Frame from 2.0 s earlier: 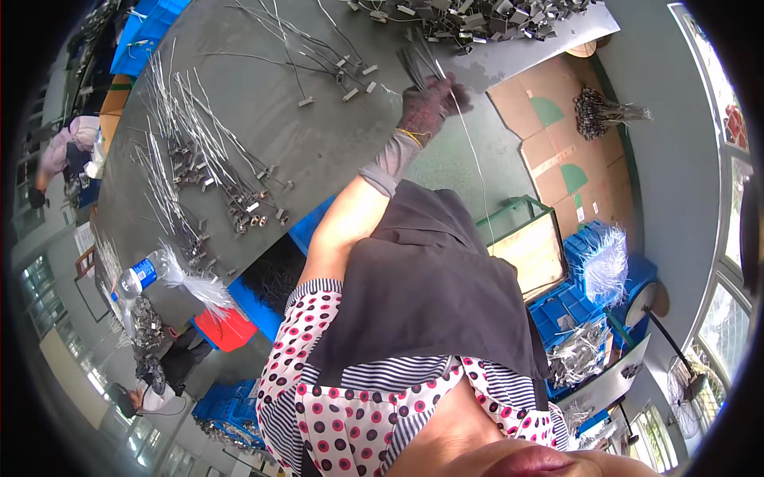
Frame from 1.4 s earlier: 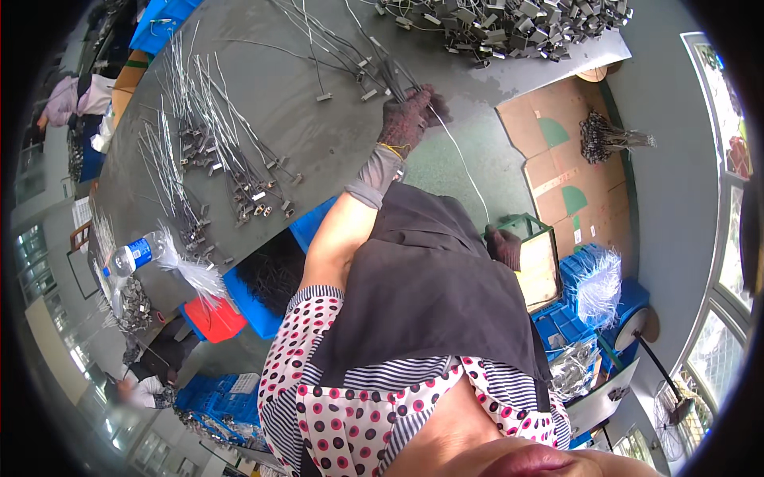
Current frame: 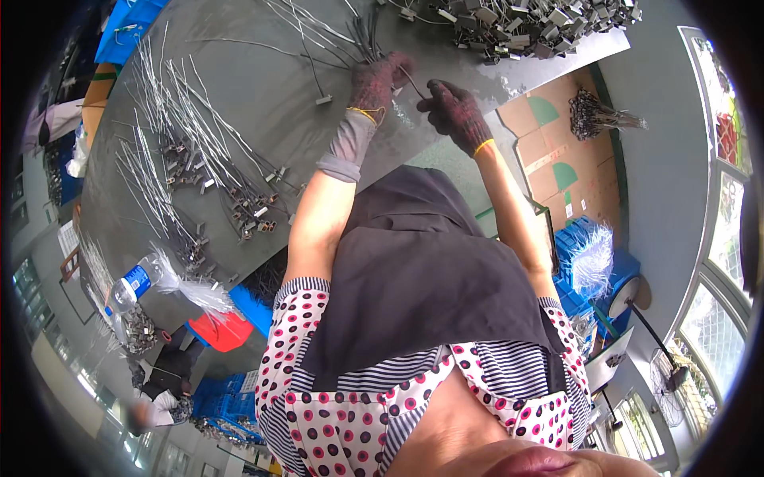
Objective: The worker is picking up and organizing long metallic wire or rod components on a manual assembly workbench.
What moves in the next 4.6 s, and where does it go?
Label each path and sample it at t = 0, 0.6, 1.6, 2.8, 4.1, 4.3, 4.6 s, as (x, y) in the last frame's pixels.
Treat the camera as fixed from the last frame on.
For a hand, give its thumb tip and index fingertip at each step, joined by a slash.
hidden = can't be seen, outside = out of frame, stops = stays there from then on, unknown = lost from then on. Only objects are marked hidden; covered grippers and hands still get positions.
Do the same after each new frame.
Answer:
bunch of short black sleeves: (366, 42) (341, 54) (464, 81) (367, 71) (356, 61) (356, 44) (370, 61)
silver wire with block end: hidden hidden (505, 151) (456, 152) (413, 94) (418, 94) (396, 79)
left hand: (398, 61)/(408, 60) (362, 70)/(364, 76) (488, 103)/(496, 104) (396, 70)/(405, 74) (385, 67)/(393, 68) (379, 60)/(382, 61) (392, 74)/(395, 71)
right hand: (434, 80)/(424, 85) (487, 15)/(504, 1) (497, 248)/(491, 248) (498, 247)/(497, 253) (471, 157)/(470, 167) (473, 165)/(472, 174) (435, 87)/(427, 93)

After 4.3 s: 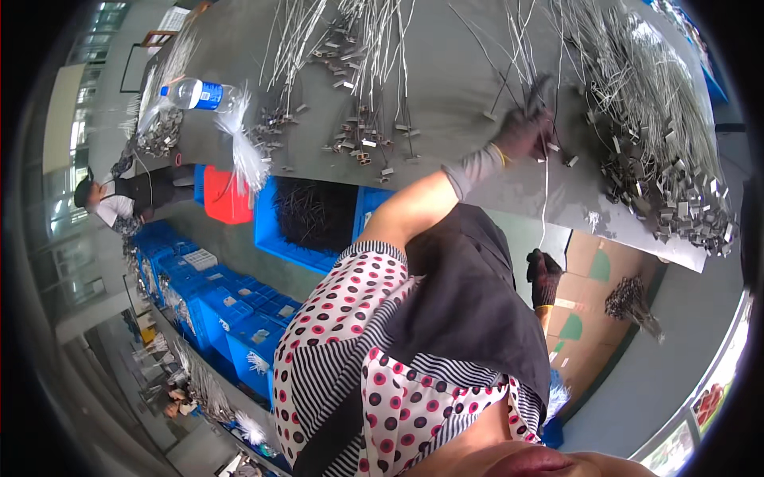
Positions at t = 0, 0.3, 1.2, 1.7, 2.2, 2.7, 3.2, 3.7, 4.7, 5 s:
bunch of short black sleeves: (540, 95) (536, 115) (518, 152) (482, 216) (581, 191) (585, 163) (562, 133) (542, 121) (545, 96) (539, 106)
silver wire with block end: (547, 167) (542, 143) hidden hidden hidden hidden hidden hidden hidden hidden
silver wire with block end: hidden hidden hidden hidden (607, 222) (556, 252) (543, 239) (548, 201) hidden hidden
left hand: (546, 120)/(545, 123) (543, 137)/(545, 137) (516, 172)/(518, 178) (477, 241)/(479, 242) (579, 218)/(578, 219) (595, 188)/(595, 193) (576, 160)/(581, 160) (562, 147)/(563, 151) (543, 115)/(526, 117) (546, 130)/(537, 138)
right hand: (537, 250)/(530, 256) (564, 173)/(551, 171) (595, 174)/(582, 167) (627, 184)/(631, 181) (562, 287)/(562, 278) (489, 342)/(482, 343) (502, 332)/(492, 337) (523, 290)/(513, 298) (626, 173)/(631, 165) (620, 203)/(620, 195)

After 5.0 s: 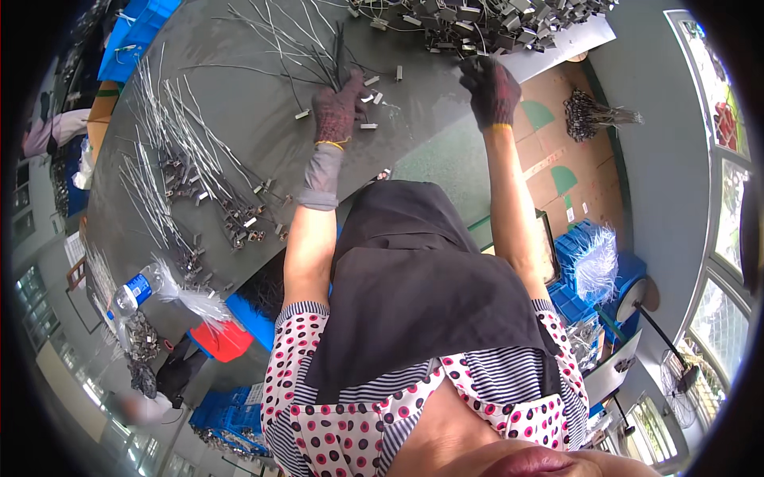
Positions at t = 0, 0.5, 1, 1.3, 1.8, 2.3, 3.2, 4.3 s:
bunch of short black sleeves: (333, 66) (455, 79) (376, 61) (358, 64) (313, 76) (321, 88) (333, 93) (279, 88)
silver wire with block end: (466, 48) (483, 137) (460, 154) (454, 150) (430, 147) (441, 151) (423, 151) (327, 67)
left hand: (355, 76)/(359, 89) (474, 95)/(480, 99) (405, 66)/(413, 63) (391, 74)/(397, 69) (344, 69)/(354, 68) (346, 78)/(357, 76) (357, 95)/(363, 95) (297, 93)/(294, 98)
right hand: (477, 62)/(472, 55) (494, 234)/(488, 234) (496, 267)/(493, 278) (501, 245)/(496, 254) (501, 250)/(497, 259) (502, 247)/(499, 263) (489, 232)/(484, 243) (380, 61)/(370, 73)

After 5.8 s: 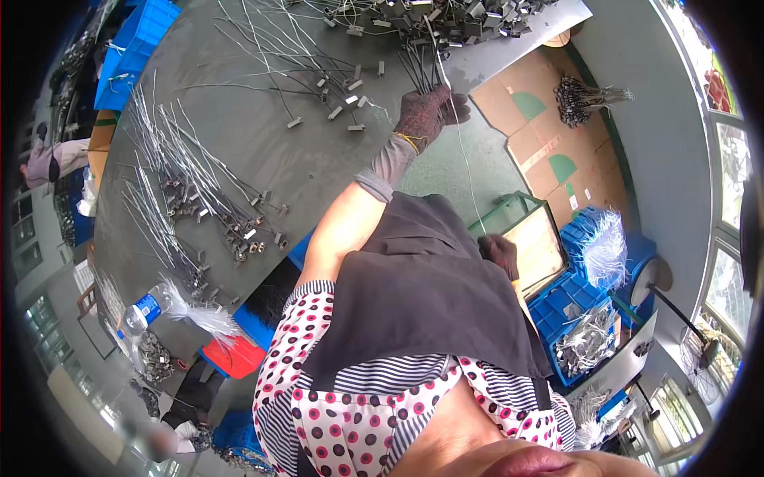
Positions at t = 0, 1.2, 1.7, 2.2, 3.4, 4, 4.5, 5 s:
bunch of short black sleeves: (421, 72) (333, 84) (369, 91) (328, 71) (300, 88) (429, 68) (337, 56) (311, 72)
silver wire with block end: (458, 129) (407, 136) (378, 100) (364, 101) hidden hidden hidden hidden
silver wire with block end: hidden hidden hidden hidden hidden (462, 117) (447, 141) (424, 138)
left hand: (446, 90)/(453, 90) (366, 83)/(374, 88) (389, 100)/(395, 110) (349, 77)/(354, 84) (321, 88)/(325, 97) (444, 81)/(453, 82) (366, 52)/(374, 47) (332, 69)/(341, 63)
right hand: (486, 238)/(481, 242) (473, 211)/(474, 222) (426, 150)/(420, 151) (422, 147)/(418, 152) (424, 32)/(436, 22) (487, 228)/(481, 226) (498, 254)/(492, 254) (492, 241)/(487, 240)

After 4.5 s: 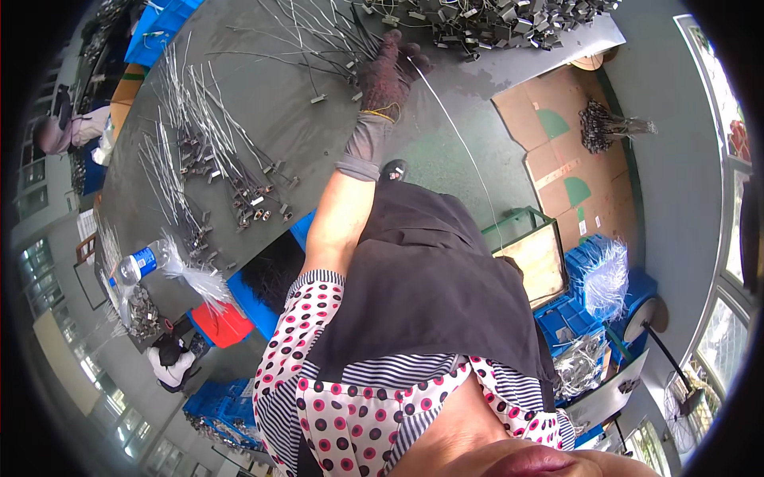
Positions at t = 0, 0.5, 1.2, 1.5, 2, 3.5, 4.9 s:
bunch of short black sleeves: (364, 41) (337, 53) (341, 56) (342, 60) (390, 80) (340, 79) (363, 64)
silver wire with block end: (461, 138) (438, 132) (446, 134) (449, 143) (452, 144) (443, 153) (350, 32)
left hand: (392, 41)/(401, 37) (357, 53)/(367, 49) (362, 52)/(375, 50) (362, 57)/(378, 53) (409, 82)/(418, 84) (372, 74)/(379, 74) (390, 81)/(386, 80)
right hand: (498, 260)/(493, 260) (494, 245)/(489, 244) (492, 244)/(490, 241) (502, 256)/(501, 253) (499, 239)/(494, 235) (515, 255)/(513, 253) (376, 78)/(384, 72)

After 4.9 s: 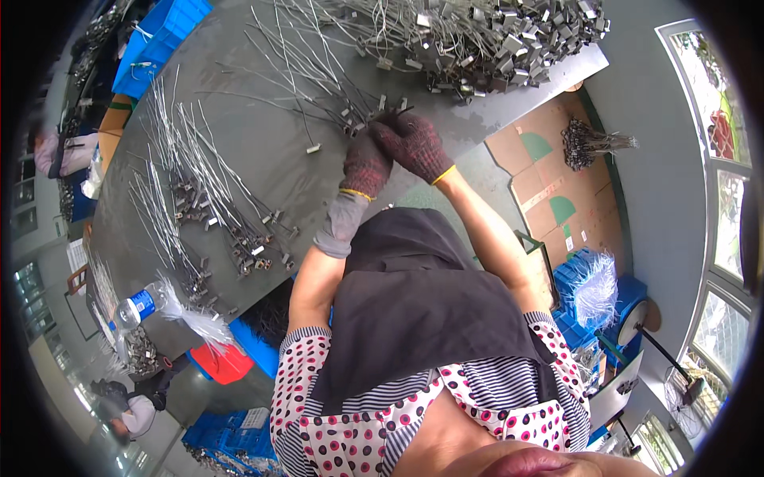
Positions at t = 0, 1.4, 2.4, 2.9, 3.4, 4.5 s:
bunch of short black sleeves: (359, 113) (436, 110) (421, 136) (406, 120) (351, 104) (374, 109)
silver wire with block end: hidden (462, 160) (426, 142) (391, 90) hidden hidden
silver wire with block end: hidden hidden hidden hidden (458, 77) (451, 191)
left hand: (387, 132)/(382, 130) (451, 127)/(457, 129) (441, 156)/(448, 157) (425, 135)/(429, 129) (367, 114)/(367, 122) (398, 106)/(409, 104)
right hand: (375, 133)/(381, 123) (482, 269)/(477, 269) (476, 218)/(477, 208) (440, 106)/(424, 121) (462, 104)/(469, 108) (492, 287)/(488, 291)

